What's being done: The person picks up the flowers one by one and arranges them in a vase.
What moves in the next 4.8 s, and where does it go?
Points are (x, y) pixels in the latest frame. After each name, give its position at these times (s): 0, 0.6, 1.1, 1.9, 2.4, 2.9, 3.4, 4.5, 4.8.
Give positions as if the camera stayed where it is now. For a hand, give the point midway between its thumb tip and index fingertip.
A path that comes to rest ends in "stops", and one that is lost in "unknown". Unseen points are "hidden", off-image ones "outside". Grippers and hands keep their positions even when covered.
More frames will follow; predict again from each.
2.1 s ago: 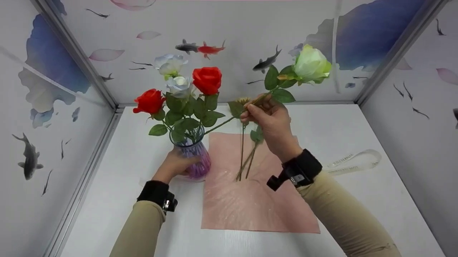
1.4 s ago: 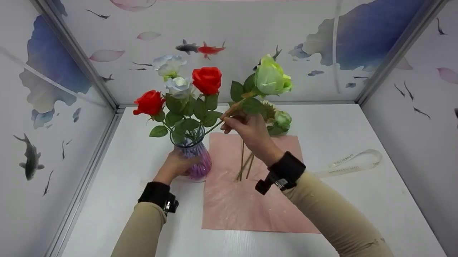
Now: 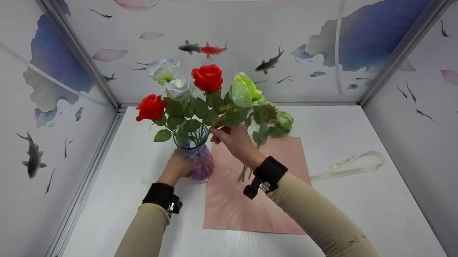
light green rose: (235, 106) (230, 108) (223, 110) (215, 115) stops
right hand: (214, 129) (212, 134) (210, 137) (231, 137) (266, 149) (268, 153) (269, 151) unknown

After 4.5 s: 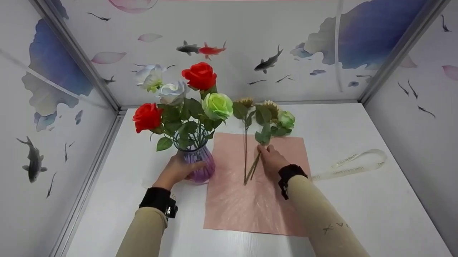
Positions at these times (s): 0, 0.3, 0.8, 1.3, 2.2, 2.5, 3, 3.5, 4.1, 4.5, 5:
light green rose: (271, 135) (271, 135) (273, 135) (276, 135) (279, 129) (280, 123) (286, 109) (288, 110) (289, 110) (283, 107) (273, 111)

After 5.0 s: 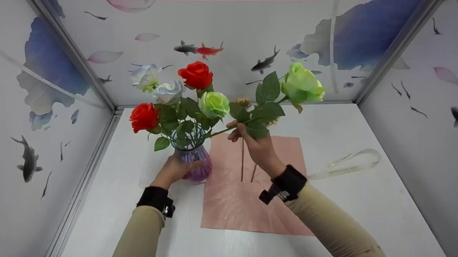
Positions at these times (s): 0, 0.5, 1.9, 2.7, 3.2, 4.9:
light green rose: (268, 110) (257, 118) (226, 110) (215, 112) (202, 149) hidden
blue and purple glass vase: (193, 157) (193, 157) (193, 157) (193, 157) (196, 174) (193, 158)
right hand: (238, 125) (227, 134) (212, 136) (207, 138) (205, 145) unknown

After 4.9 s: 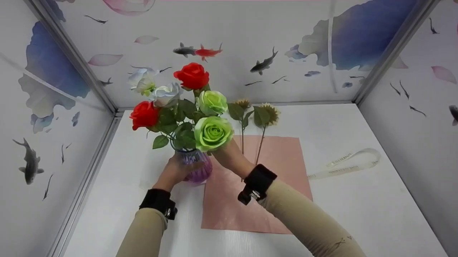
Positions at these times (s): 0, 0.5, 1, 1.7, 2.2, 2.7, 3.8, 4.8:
light green rose: hidden (207, 132) (220, 131) stops
cream sunflower: (264, 129) (264, 129) (264, 129) (264, 129) (264, 129) hidden (272, 129) (283, 110)

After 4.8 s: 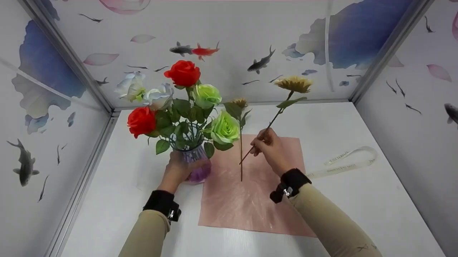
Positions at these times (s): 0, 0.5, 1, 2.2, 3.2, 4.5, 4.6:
cream sunflower: (281, 109) (285, 115) (279, 115) (279, 110) (286, 117) (243, 122) (241, 123)
right hand: (259, 141) (255, 138) (250, 136) (238, 136) (234, 127) (207, 137) (206, 138)

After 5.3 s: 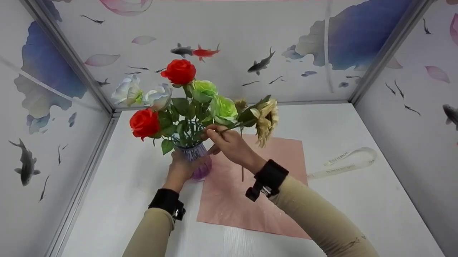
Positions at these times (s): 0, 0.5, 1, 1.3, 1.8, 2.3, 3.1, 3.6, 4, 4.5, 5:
cream sunflower: (245, 122) (248, 123) (248, 120) (249, 117) (245, 120) (236, 123) (232, 131) (228, 133) (226, 130) (218, 128) (218, 128)
right hand: (209, 133) (215, 133) (226, 127) (232, 125) (226, 128) (219, 133) (213, 139) (209, 141) (210, 140) (214, 139) (234, 148)

